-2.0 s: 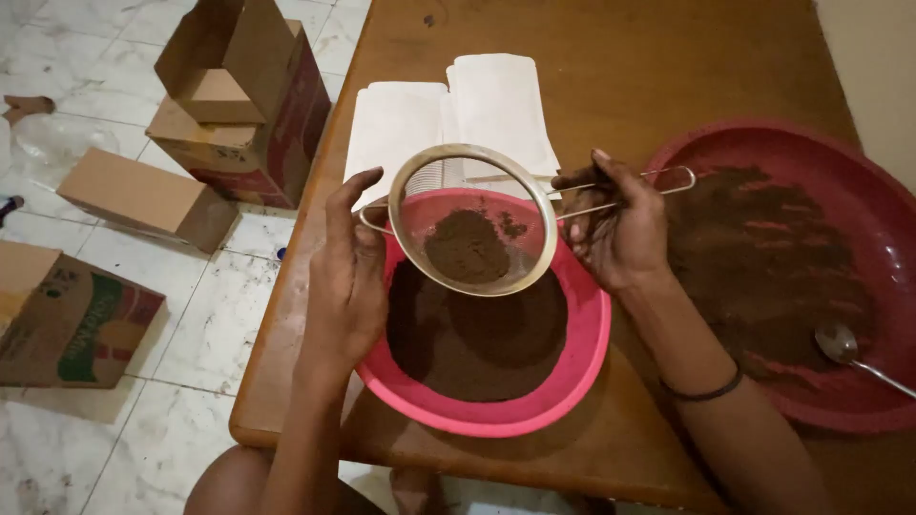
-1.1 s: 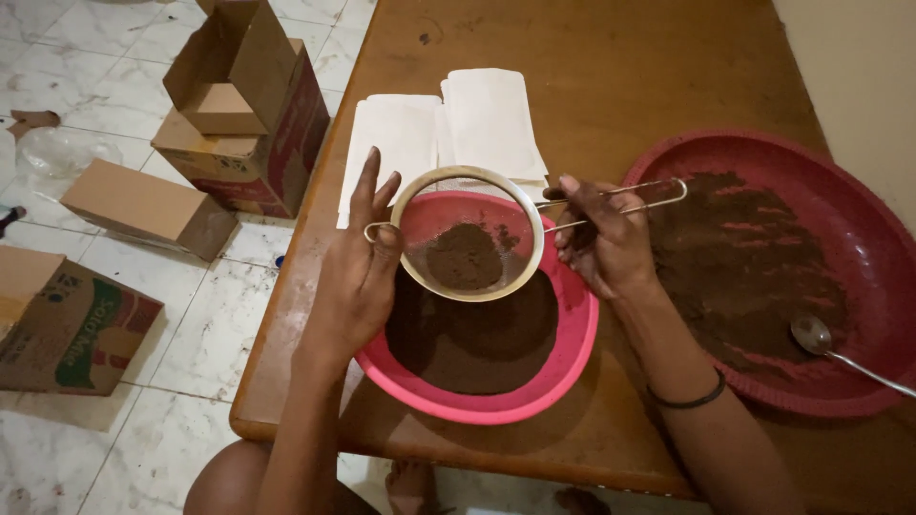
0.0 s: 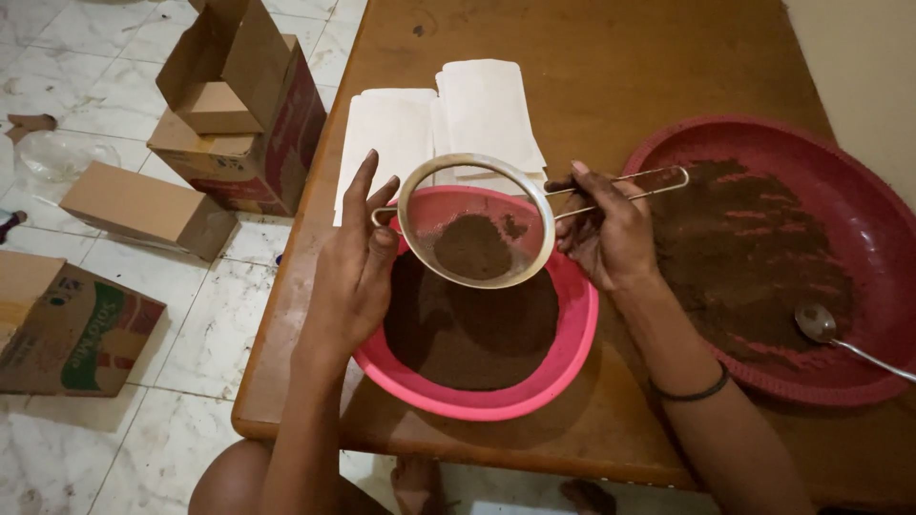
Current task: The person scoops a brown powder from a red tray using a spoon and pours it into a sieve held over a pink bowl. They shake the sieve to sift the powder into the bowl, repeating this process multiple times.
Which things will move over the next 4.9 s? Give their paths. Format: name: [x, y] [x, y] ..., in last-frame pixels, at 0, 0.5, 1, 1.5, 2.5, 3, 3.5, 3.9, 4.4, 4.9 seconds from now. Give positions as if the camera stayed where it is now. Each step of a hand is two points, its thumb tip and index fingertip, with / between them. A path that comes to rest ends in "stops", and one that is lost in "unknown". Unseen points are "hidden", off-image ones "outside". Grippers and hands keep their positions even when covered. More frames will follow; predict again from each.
metal mesh sieve: [477, 220] [473, 217] [463, 200] [461, 216] [474, 231] [483, 259] [457, 248] [453, 244] [465, 223] [454, 223]
left hand: [387, 231]/[370, 152] [387, 232]/[372, 154] [370, 224]/[369, 158] [359, 216]/[362, 152] [401, 281]/[370, 152] [443, 311]/[386, 158] [407, 293]/[349, 153] [389, 260]/[358, 153] [351, 222]/[350, 146] [350, 227]/[328, 146]
right hand: [589, 166]/[567, 185] [586, 168]/[560, 186] [582, 175]/[552, 186] [583, 173]/[554, 190] [601, 167]/[563, 191] [598, 163]/[568, 204] [572, 173]/[540, 200] [570, 175]/[539, 200] [590, 170]/[558, 191] [581, 175]/[542, 200]

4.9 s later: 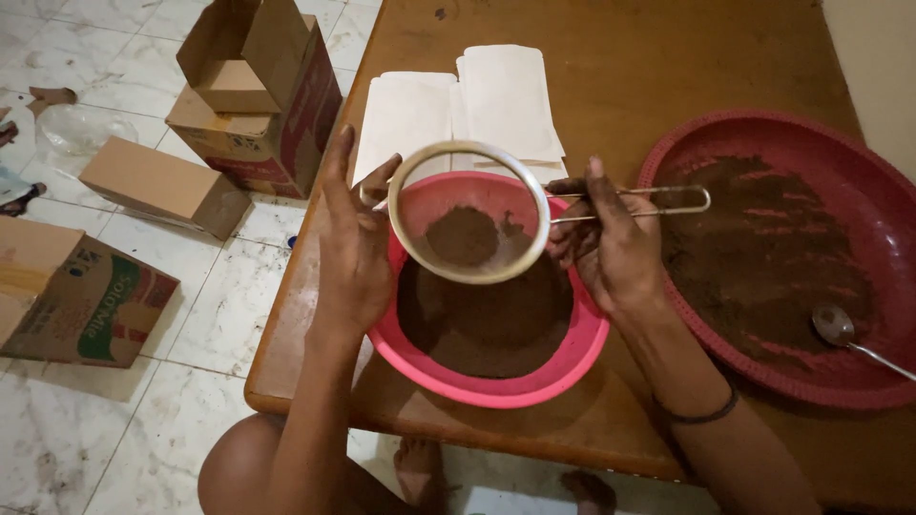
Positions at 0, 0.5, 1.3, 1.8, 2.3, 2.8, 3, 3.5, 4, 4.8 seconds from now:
metal mesh sieve: [469, 212] [460, 206] [467, 190] [473, 191] [470, 203] stops
left hand: [365, 213]/[344, 128] [355, 204]/[343, 126] [371, 185]/[366, 140] [375, 182]/[374, 144] [373, 185]/[375, 144] [377, 183]/[393, 156] [375, 184]/[398, 162] [374, 179]/[400, 161] [374, 180]/[399, 162] [374, 170]/[399, 161]

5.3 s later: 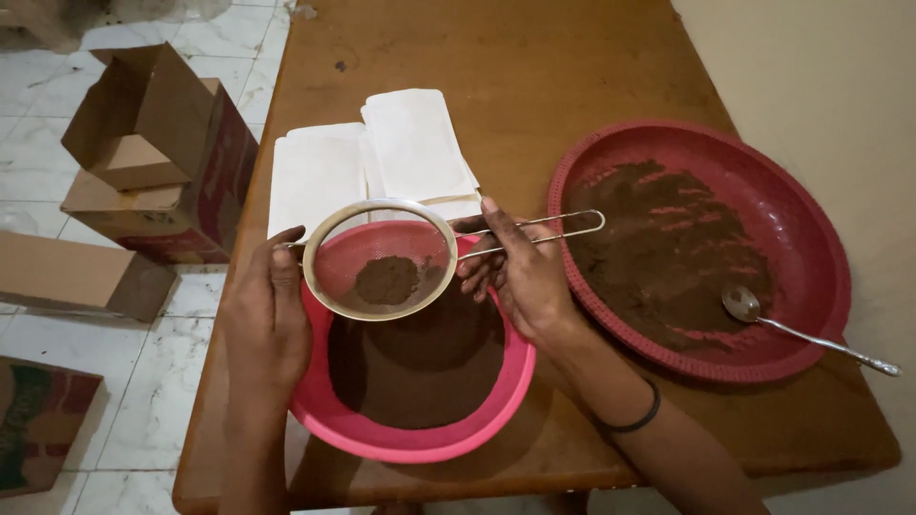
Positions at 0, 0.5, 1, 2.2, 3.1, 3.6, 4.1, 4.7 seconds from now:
metal mesh sieve: [381, 260] [377, 255] [387, 249] [445, 240] [450, 234] [450, 246] [451, 243] [448, 235]
pink plastic bowl: [411, 343] [411, 343] [411, 343] [419, 320] stops
left hand: [274, 244]/[303, 229] [271, 247]/[300, 229] [258, 252]/[293, 232] [332, 243]/[342, 206] [340, 255]/[327, 195] [346, 261]/[327, 196] [347, 258]/[328, 195] [349, 253]/[330, 194]
right hand: [497, 203]/[461, 227] [499, 203]/[463, 226] [509, 198]/[475, 220] [574, 168]/[527, 201] [580, 165]/[535, 197] [579, 165]/[530, 202] [579, 163]/[531, 199] [581, 165]/[534, 195]

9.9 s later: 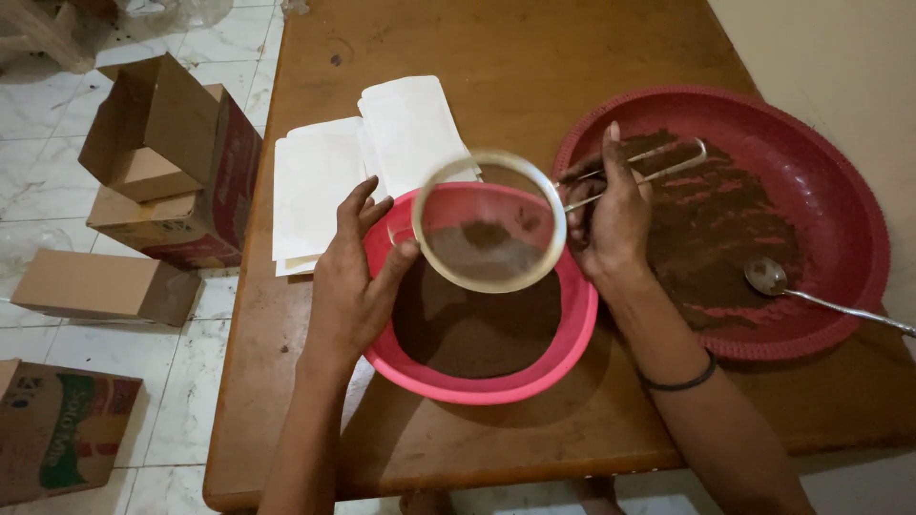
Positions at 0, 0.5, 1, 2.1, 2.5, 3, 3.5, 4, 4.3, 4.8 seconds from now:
metal mesh sieve: [490, 223] [487, 217] [483, 200] [484, 201] [483, 210] [487, 223] [487, 215] [486, 219] [489, 223] [484, 209]
left hand: [419, 243]/[373, 181] [418, 239]/[373, 181] [419, 240]/[375, 183] [414, 242]/[373, 184] [408, 237]/[370, 185] [414, 241]/[371, 186] [410, 238]/[373, 187] [413, 240]/[374, 187] [407, 236]/[372, 191] [364, 295]/[362, 221]

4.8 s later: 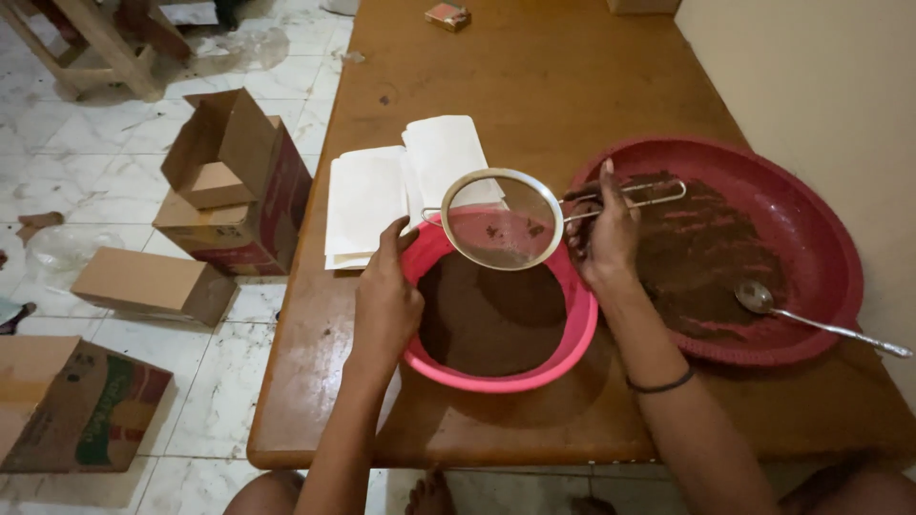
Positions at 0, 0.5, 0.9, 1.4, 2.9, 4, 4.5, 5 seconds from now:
metal mesh sieve: [502, 219] [471, 256] [480, 258] [726, 196] [885, 234] [792, 234] [792, 195] [686, 148]
pink plastic bowl: [494, 298] [469, 335] [458, 338] stops
left hand: [400, 278]/[405, 218] [377, 299]/[375, 247] [358, 313]/[351, 268] [443, 343]/[442, 308] [877, 418]/[844, 430] [756, 168]/[706, 148] [850, 313]/[806, 299] [698, 244]/[684, 217]
right hand: [616, 166]/[576, 195] [591, 195]/[548, 225] [606, 212]/[560, 237] [872, 244]/[814, 232] [867, 343]/[832, 340] [812, 337]/[809, 348] [799, 326]/[816, 305] [822, 324]/[854, 291]

